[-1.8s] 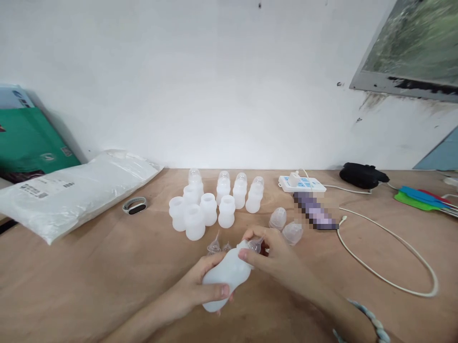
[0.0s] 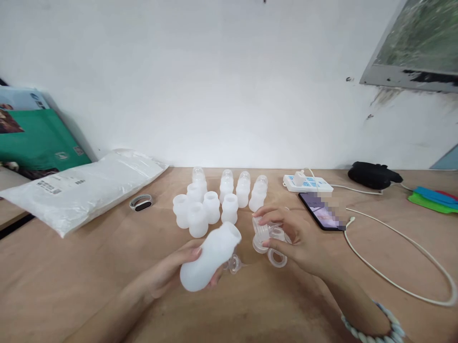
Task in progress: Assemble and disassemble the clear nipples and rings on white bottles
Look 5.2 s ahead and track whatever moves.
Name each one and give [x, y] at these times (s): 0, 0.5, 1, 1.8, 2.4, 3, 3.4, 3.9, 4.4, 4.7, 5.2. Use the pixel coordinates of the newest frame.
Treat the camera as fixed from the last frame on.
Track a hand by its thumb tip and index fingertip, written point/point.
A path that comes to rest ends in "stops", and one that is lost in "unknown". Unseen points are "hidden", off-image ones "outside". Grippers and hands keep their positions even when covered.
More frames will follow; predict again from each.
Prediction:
white baby bottle: [209, 258] [193, 169] [208, 179] [214, 191] stops
clear screw ring: [260, 230] [258, 230] [259, 232] [257, 234] [246, 242] [300, 197] [280, 228] hidden hidden hidden hidden
clear silicone nipple: [273, 229] [271, 229] [272, 232] [270, 235] [258, 244] [229, 239] [233, 254] stops
white baby bottle: [200, 183] [200, 183] [200, 183] [200, 183] [200, 183] [200, 183] [200, 183] [200, 183] [199, 180] [195, 167] [230, 251]
clear domed cap: [198, 173] [198, 173] [198, 173] [198, 173] [198, 173] [198, 173] [198, 173] [198, 173] [203, 163] [205, 156] [268, 228]
left hand: [204, 249]/[225, 260] [204, 174]/[192, 155] [213, 181]/[211, 164] [222, 182]/[223, 182] [255, 241]/[251, 251] [228, 236]/[223, 248] [225, 247]/[226, 260] [219, 249]/[225, 250] [217, 254]/[228, 251] [216, 255]/[229, 249] [213, 257]/[232, 250]
right hand: [262, 241]/[258, 227] [259, 239]/[256, 223] [259, 240]/[255, 223] [257, 245]/[255, 224] [248, 257]/[249, 248] [298, 202]/[300, 185] [271, 232]/[274, 226] [250, 218]/[251, 219] [193, 173]/[196, 169] [201, 161]/[204, 152] [260, 223]/[263, 230]

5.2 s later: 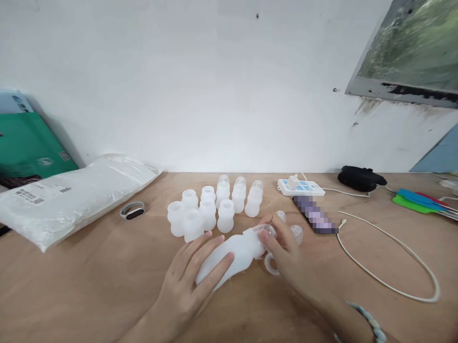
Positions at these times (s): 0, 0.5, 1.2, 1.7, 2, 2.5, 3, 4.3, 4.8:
white baby bottle: [228, 260] [225, 272] [216, 254] [217, 254] [221, 258] [226, 270] [222, 267] [222, 252] [241, 226]
clear domed cap: [266, 235] [282, 223] [300, 209] [296, 234] stops
clear screw ring: [253, 242] [253, 258] [238, 235] [238, 234] [243, 239] [253, 255] [249, 253] [250, 265] [260, 243]
clear silicone nipple: hidden [266, 252] [245, 226] [246, 225] [252, 231] [263, 248] [260, 248] [264, 262] [274, 244]
left hand: [210, 267]/[230, 258] [222, 285]/[218, 259] [218, 264]/[214, 248] [218, 264]/[213, 247] [221, 270]/[214, 248] [229, 286]/[225, 264] [226, 267]/[218, 262] [217, 246]/[232, 249] [203, 251]/[204, 225]

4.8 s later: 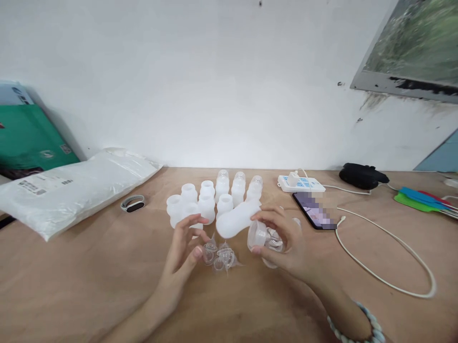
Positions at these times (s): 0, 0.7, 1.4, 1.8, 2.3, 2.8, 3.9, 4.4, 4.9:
white baby bottle: [237, 219] [233, 219] [229, 216] [221, 216] stops
clear screw ring: [256, 236] [236, 241] [235, 240] [233, 241] [225, 253] [222, 263] [253, 224] [259, 223] [255, 227]
clear silicone nipple: [270, 237] [246, 242] [245, 240] [243, 241] [234, 251] [231, 262] [216, 256] [215, 264] [208, 274]
left hand: [199, 242]/[201, 218] [201, 251]/[207, 230] [207, 250]/[215, 232] [216, 253]/[223, 239] [224, 248]/[225, 260] [223, 260]/[221, 269] [210, 252]/[205, 261] [211, 257]/[206, 268] [195, 264]/[187, 270]
right hand: [249, 249]/[249, 225] [236, 251]/[232, 236] [233, 247]/[230, 231] [229, 251]/[226, 232] [225, 269]/[227, 254] [223, 278]/[219, 257] [257, 231]/[252, 216] [262, 225]/[253, 219] [261, 217]/[257, 218]

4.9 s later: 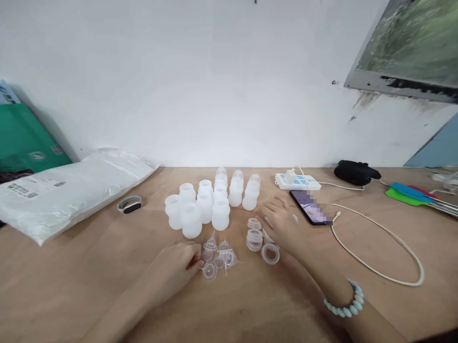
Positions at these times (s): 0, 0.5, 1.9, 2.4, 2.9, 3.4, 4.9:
white baby bottle: [250, 196] [253, 197] [205, 237] [206, 237] [218, 255] [204, 242] [207, 237]
clear domed cap: [254, 181] [263, 185] [314, 184] [293, 221] stops
clear screw ring: hidden hidden [225, 217] [226, 217] [244, 238] [229, 228] [241, 246]
clear silicone nipple: hidden hidden [233, 209] [233, 209] [253, 232] [238, 223] [254, 243]
left hand: [196, 263]/[188, 269] [199, 242]/[192, 255] [199, 234]/[210, 246] [201, 237]/[210, 243] [223, 263]/[219, 244] [204, 241]/[207, 248] [203, 227]/[216, 239]
right hand: [260, 214]/[256, 216] [261, 186]/[260, 177] [299, 181]/[297, 183] [285, 197]/[294, 205] [234, 228]/[237, 239] [229, 253]/[226, 212] [241, 264]/[233, 241]

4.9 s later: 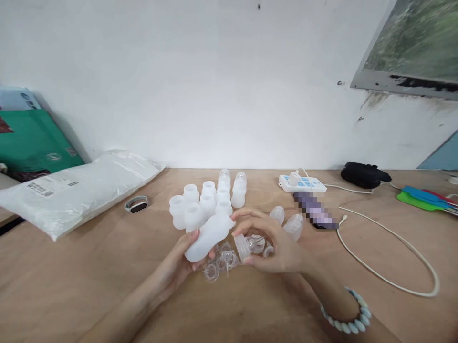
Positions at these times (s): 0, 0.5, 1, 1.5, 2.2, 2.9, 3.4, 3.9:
white baby bottle: [209, 237] [242, 221] [237, 206] stops
clear screw ring: [242, 247] [261, 224] [245, 210] [227, 244] [217, 260] [221, 259] [228, 241] [262, 225]
clear silicone nipple: [255, 244] [273, 223] [257, 232] [238, 243] [227, 261] [230, 259] [220, 244] [220, 245]
left hand: [205, 227]/[218, 240] [210, 240]/[220, 225] [216, 252]/[222, 233] [221, 248]/[224, 249] [228, 262]/[224, 267] [219, 257]/[222, 266] [218, 247]/[214, 258] [217, 244]/[212, 254]
right hand: [242, 265]/[234, 241] [261, 229]/[256, 218] [245, 216]/[240, 209] [230, 255]/[229, 240] [220, 274]/[218, 265] [219, 274]/[215, 249] [225, 256]/[225, 231] [257, 223]/[251, 216]

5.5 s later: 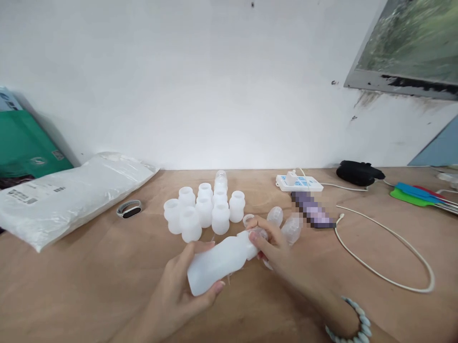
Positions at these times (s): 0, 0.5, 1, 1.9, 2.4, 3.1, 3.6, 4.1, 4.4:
white baby bottle: [219, 264] [215, 254] [216, 249] [207, 240] [217, 252] [213, 255] [216, 255] [208, 242] [215, 245]
clear domed cap: [258, 237] [262, 238] [260, 230] [295, 226] stops
clear screw ring: [247, 245] [245, 241] [245, 234] [233, 219] [246, 235] [241, 241] [243, 243] [254, 245] [251, 253]
clear silicone nipple: hidden hidden [255, 230] [241, 211] [256, 230] [252, 237] [254, 240] [268, 245] [265, 252]
left hand: [217, 281]/[213, 252] [206, 243]/[218, 254] [209, 245]/[212, 254] [209, 249]/[204, 246] [225, 268]/[214, 247] [211, 250]/[206, 263] [219, 258]/[208, 257] [202, 237]/[203, 254] [211, 245]/[214, 251]
right hand: [247, 232]/[250, 240] [255, 245]/[248, 229] [258, 233]/[249, 220] [299, 203]/[300, 202] [256, 244]/[250, 222] [239, 261]/[233, 225] [242, 247]/[234, 226] [250, 264]/[245, 235] [246, 274]/[240, 243]

